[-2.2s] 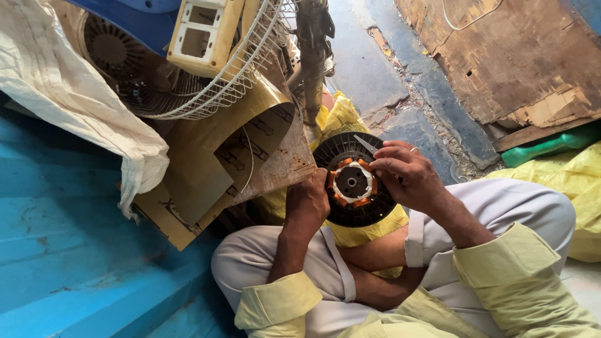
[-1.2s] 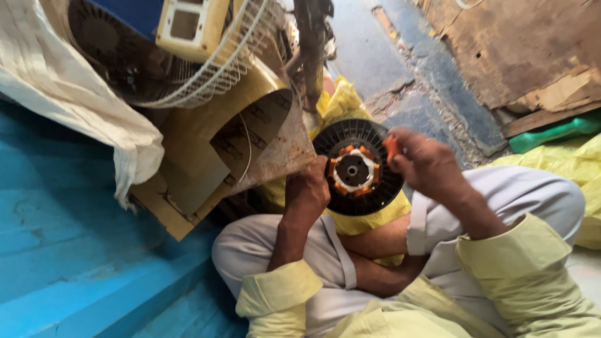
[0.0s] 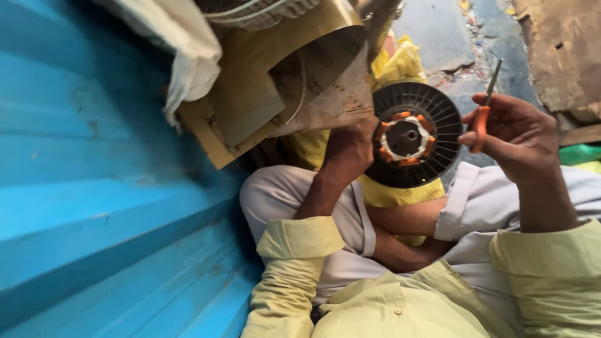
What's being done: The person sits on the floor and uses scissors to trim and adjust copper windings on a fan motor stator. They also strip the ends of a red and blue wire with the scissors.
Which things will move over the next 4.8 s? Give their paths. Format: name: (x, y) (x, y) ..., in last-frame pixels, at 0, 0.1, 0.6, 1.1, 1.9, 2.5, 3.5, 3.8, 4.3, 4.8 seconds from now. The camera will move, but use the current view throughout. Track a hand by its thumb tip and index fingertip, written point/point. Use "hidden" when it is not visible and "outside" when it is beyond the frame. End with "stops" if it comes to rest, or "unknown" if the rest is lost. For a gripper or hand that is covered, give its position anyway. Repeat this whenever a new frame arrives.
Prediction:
orange-handled scissors: (482, 117) (481, 119) (482, 138) (476, 139) (437, 163) (409, 177) (405, 171) (404, 172) (407, 173) (409, 175)
thin white wire sleeve: (303, 86) (303, 86) (303, 86) (315, 86) (345, 54) (327, 103) (329, 89) (332, 90) (339, 91) (338, 93)
copper-wound fan motor stator: (405, 138) (404, 138) (427, 141) stops
left hand: (368, 137)/(374, 130) (368, 137)/(372, 130) (316, 141)/(314, 116) (306, 139)/(314, 123) (416, 124)/(419, 113) (394, 149)/(394, 139) (394, 148)/(386, 134) (391, 147)/(381, 135) (393, 148)/(384, 137) (396, 150)/(387, 138)
right hand: (471, 138)/(479, 104) (475, 138)/(480, 104) (470, 155)/(486, 119) (462, 156)/(480, 123) (429, 187)/(437, 129) (407, 201)/(408, 156) (405, 193)/(403, 153) (403, 195)/(400, 158) (404, 201)/(403, 156) (410, 201)/(408, 157)

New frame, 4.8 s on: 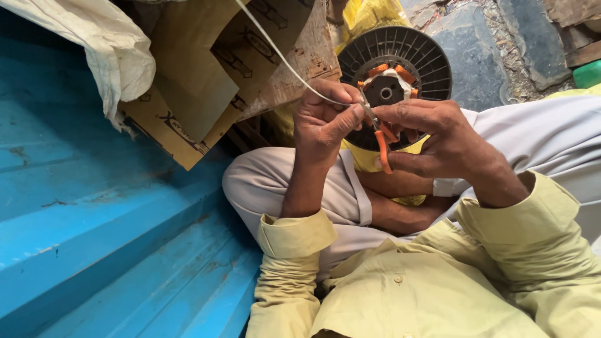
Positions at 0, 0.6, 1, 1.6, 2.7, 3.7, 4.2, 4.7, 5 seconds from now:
orange-handled scissors: (378, 133) (381, 131) (382, 132) (387, 128) (381, 136) (442, 85) (441, 84) (391, 148) (375, 141)
thin white wire sleeve: (282, 58) (290, 55) (293, 55) (290, 55) (282, 46) (289, 96) (251, 31) (256, 54) (256, 54)
left hand: (360, 109)/(346, 97) (357, 110)/(344, 99) (358, 111)/(345, 98) (356, 111)/(344, 98) (355, 112)/(345, 96) (257, 140)/(252, 131) (257, 87)/(243, 101) (395, 170)/(383, 139) (390, 167)/(391, 157)
right hand: (386, 162)/(373, 114) (386, 150)/(372, 115) (387, 151)/(371, 114) (387, 150)/(374, 114) (386, 167)/(372, 119) (427, 110)/(440, 59) (430, 112)/(444, 64) (397, 159)/(399, 125) (378, 200)/(390, 163)

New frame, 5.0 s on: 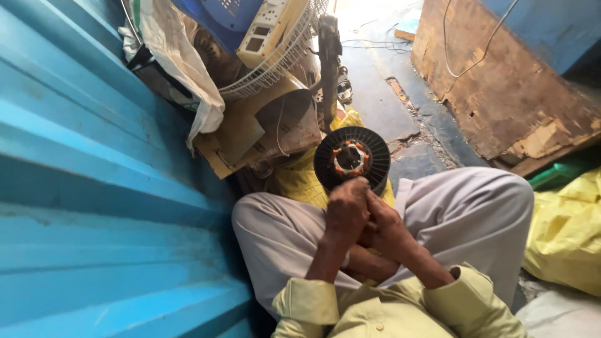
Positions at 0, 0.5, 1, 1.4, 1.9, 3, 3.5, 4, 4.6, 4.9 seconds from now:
orange-handled scissors: (356, 182) (339, 172) (327, 193) (334, 183) (337, 154) (333, 160) stops
copper-wound fan motor stator: (349, 158) (349, 158) (349, 158) (349, 158) (349, 158) (351, 156) (351, 160) (354, 171) stops
black ribbed plastic spool: (352, 161) (352, 161) (352, 161) (368, 169) (366, 170) stops
left hand: (363, 189)/(364, 184) (342, 145)/(337, 141) (327, 181)/(327, 167) (333, 169)/(329, 162) (331, 166)/(335, 152) (333, 152)/(335, 145) (331, 155)/(334, 149) (334, 160)/(337, 154) (336, 162)/(342, 152) (349, 170)/(356, 158)
right hand: (360, 223)/(364, 189) (378, 246)/(377, 233) (387, 240)/(386, 226) (390, 193)/(389, 189) (367, 209)/(354, 216) (371, 165)/(369, 153) (384, 159)/(385, 155) (388, 151)/(383, 151) (385, 160)/(389, 150) (375, 176)/(373, 164)

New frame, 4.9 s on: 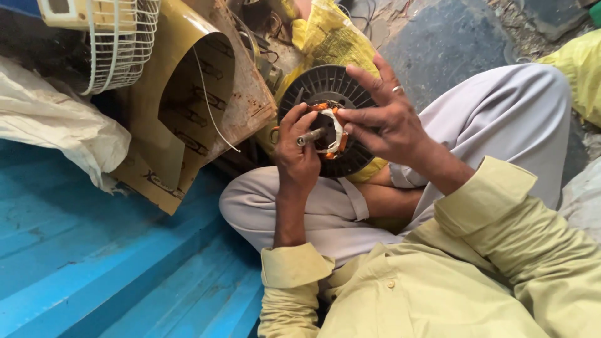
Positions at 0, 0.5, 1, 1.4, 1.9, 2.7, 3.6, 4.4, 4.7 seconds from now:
left hand: (309, 131)/(313, 111) (305, 124)/(309, 104) (318, 114)/(318, 101) (335, 126)/(331, 100) (310, 112)/(312, 96) (338, 165)/(289, 106) (346, 143)/(281, 100) (331, 134)/(313, 110) (331, 129)/(326, 118)
right hand: (347, 128)/(340, 114) (365, 112)/(349, 98) (366, 95)/(365, 84) (377, 65)/(377, 54) (376, 61)/(373, 56) (363, 65)/(363, 59) stops

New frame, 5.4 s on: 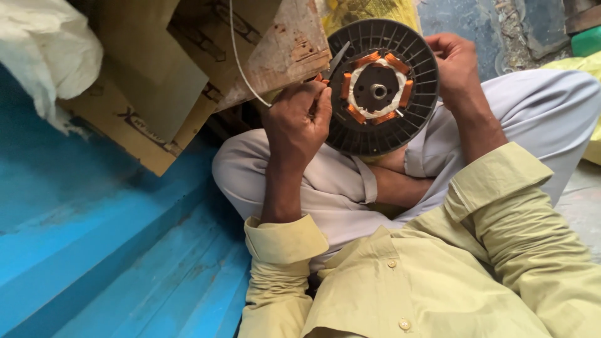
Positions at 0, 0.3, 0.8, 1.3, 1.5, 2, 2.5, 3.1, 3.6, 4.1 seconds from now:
left hand: (327, 89)/(323, 85) (344, 92)/(343, 83) (340, 86)/(336, 73) (345, 89)/(346, 76) (343, 91)/(343, 81) (334, 101)/(332, 89) (324, 107)/(324, 96) (331, 103)/(323, 77) (331, 106)/(326, 72) (361, 121)/(333, 60)
right hand: (410, 47)/(411, 45) (393, 66)/(404, 53) (396, 68)/(405, 62) (397, 69)/(405, 59) (401, 60)/(414, 49) (447, 48)/(456, 29) (427, 81)/(455, 40) (412, 91)/(417, 35) (404, 88)/(404, 46) (401, 82)/(401, 49)

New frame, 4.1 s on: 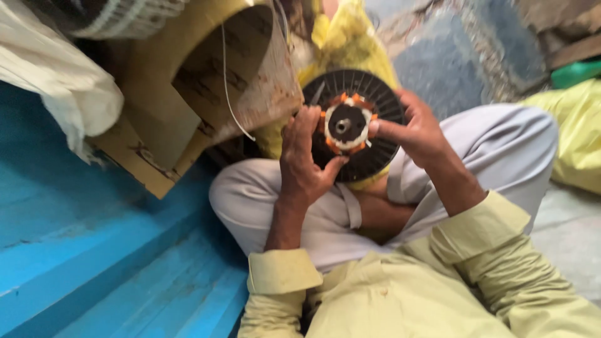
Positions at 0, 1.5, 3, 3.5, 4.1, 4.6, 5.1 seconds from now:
left hand: (345, 157)/(314, 108) (372, 166)/(341, 79) (375, 161)/(337, 77) stops
right hand: (376, 124)/(376, 96) (368, 99)/(361, 92) (376, 107)/(366, 99) (382, 143)/(378, 131) (386, 134)/(381, 118) (391, 125)/(386, 111) (388, 130)/(385, 123)

